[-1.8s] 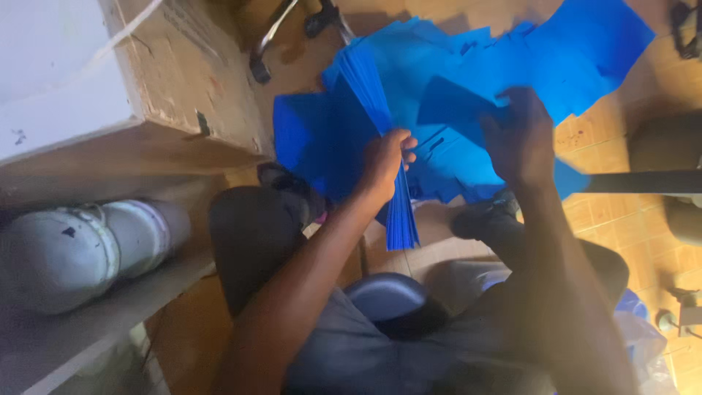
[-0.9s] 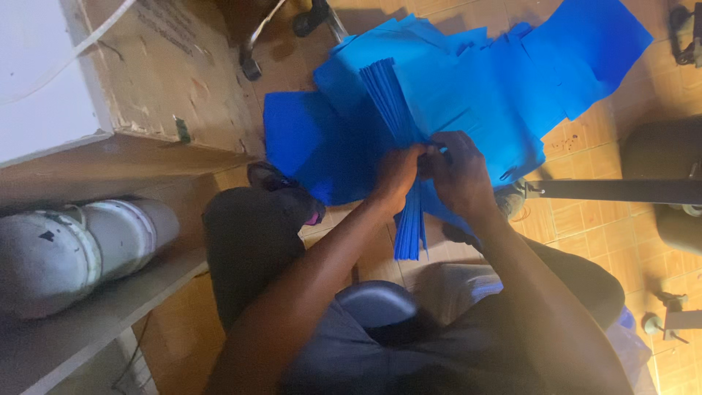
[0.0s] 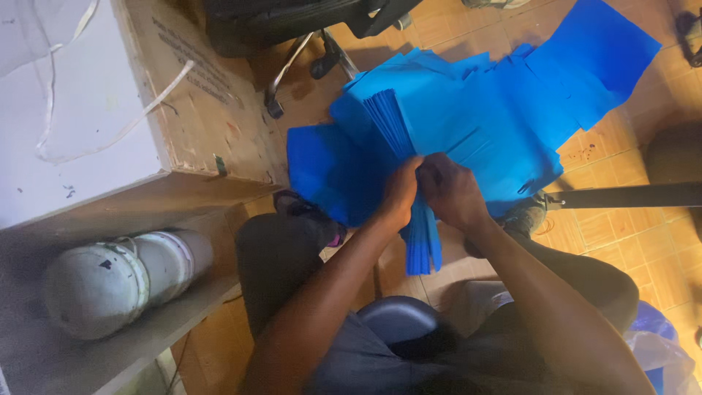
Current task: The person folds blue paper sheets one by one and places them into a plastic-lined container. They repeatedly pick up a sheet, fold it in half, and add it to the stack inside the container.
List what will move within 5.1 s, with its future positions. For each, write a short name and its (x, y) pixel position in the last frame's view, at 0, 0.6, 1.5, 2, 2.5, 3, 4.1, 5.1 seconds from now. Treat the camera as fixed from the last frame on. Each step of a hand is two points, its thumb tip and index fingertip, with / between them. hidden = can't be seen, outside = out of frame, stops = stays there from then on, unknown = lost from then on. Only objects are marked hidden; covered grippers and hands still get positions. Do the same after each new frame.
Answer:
stack of blue sheets: (412, 181) (415, 189) (395, 219) (357, 210) (379, 191) (386, 193) (406, 145) (405, 143)
left hand: (422, 152)/(420, 155) (436, 156)/(432, 156) (415, 185)/(409, 183) (373, 172)/(374, 175) (395, 160)/(395, 170) (401, 164)/(396, 169) (429, 133)/(428, 148) (426, 123)/(428, 134)
right hand: (422, 171)/(421, 169) (425, 174)/(425, 172) (395, 211)/(398, 206) (355, 199)/(358, 199) (381, 182)/(382, 187) (388, 182)/(392, 187) (436, 180)/(437, 174) (461, 138)/(472, 144)

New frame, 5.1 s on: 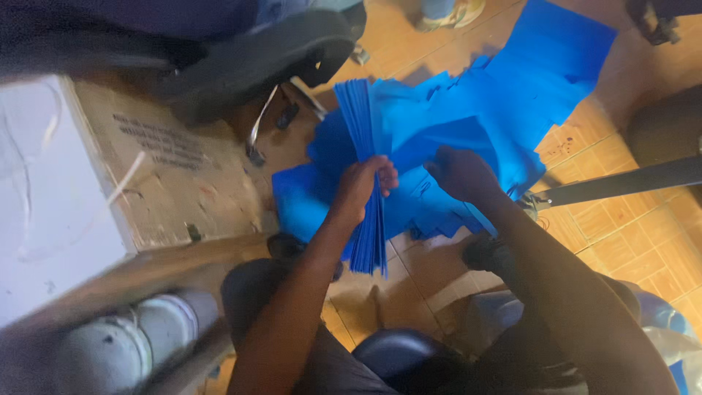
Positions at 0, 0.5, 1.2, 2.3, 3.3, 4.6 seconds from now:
stack of blue sheets: (370, 178) (379, 183) (402, 193) (397, 192) (364, 180) (352, 188)
blue sheet: (452, 148) (436, 185) (427, 201) (430, 197) hidden hidden
left hand: (386, 156)/(391, 165) (396, 165)/(401, 170) (416, 171)/(418, 174) (410, 168)/(415, 164) (383, 169)/(390, 168) (367, 180)/(371, 176)
right hand: (426, 162)/(439, 165) (429, 188)/(445, 182) (418, 186)/(427, 173) (420, 161)/(419, 163) (420, 200)/(423, 191) (415, 208)/(416, 202)

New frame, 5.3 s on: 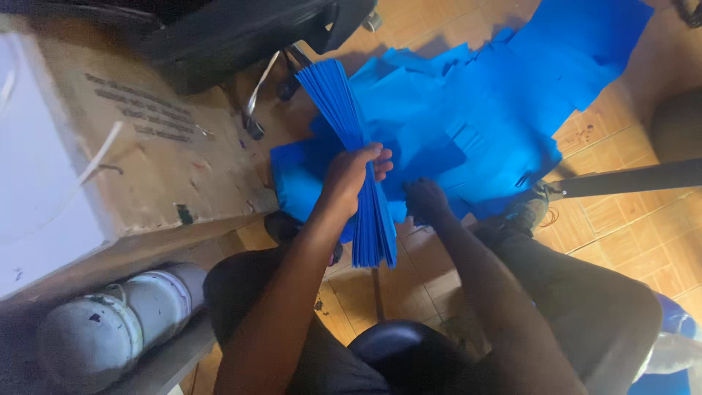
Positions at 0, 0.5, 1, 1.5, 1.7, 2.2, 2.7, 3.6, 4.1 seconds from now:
stack of blue sheets: (362, 165) (365, 163) (392, 172) (410, 179) (412, 178) (417, 183) (406, 173) (364, 163) (359, 171)
blue sheet: (410, 132) (440, 191) (465, 176) (454, 196) (452, 196) (458, 206) hidden hidden hidden
left hand: (377, 150)/(382, 145) (380, 138)/(383, 137) (407, 159)/(411, 142) (423, 163)/(422, 154) (429, 165)/(428, 159) (437, 171)/(436, 167) (416, 154)/(421, 148) (382, 146)/(391, 157) (376, 150)/(386, 163)
right hand: (409, 199)/(407, 191) (468, 169)/(466, 170) (463, 140)/(461, 145) (435, 166)/(435, 159) (435, 169)/(433, 159) (438, 158)/(437, 152) (442, 171)/(426, 158) (439, 172)/(433, 163) (435, 182)/(428, 179)

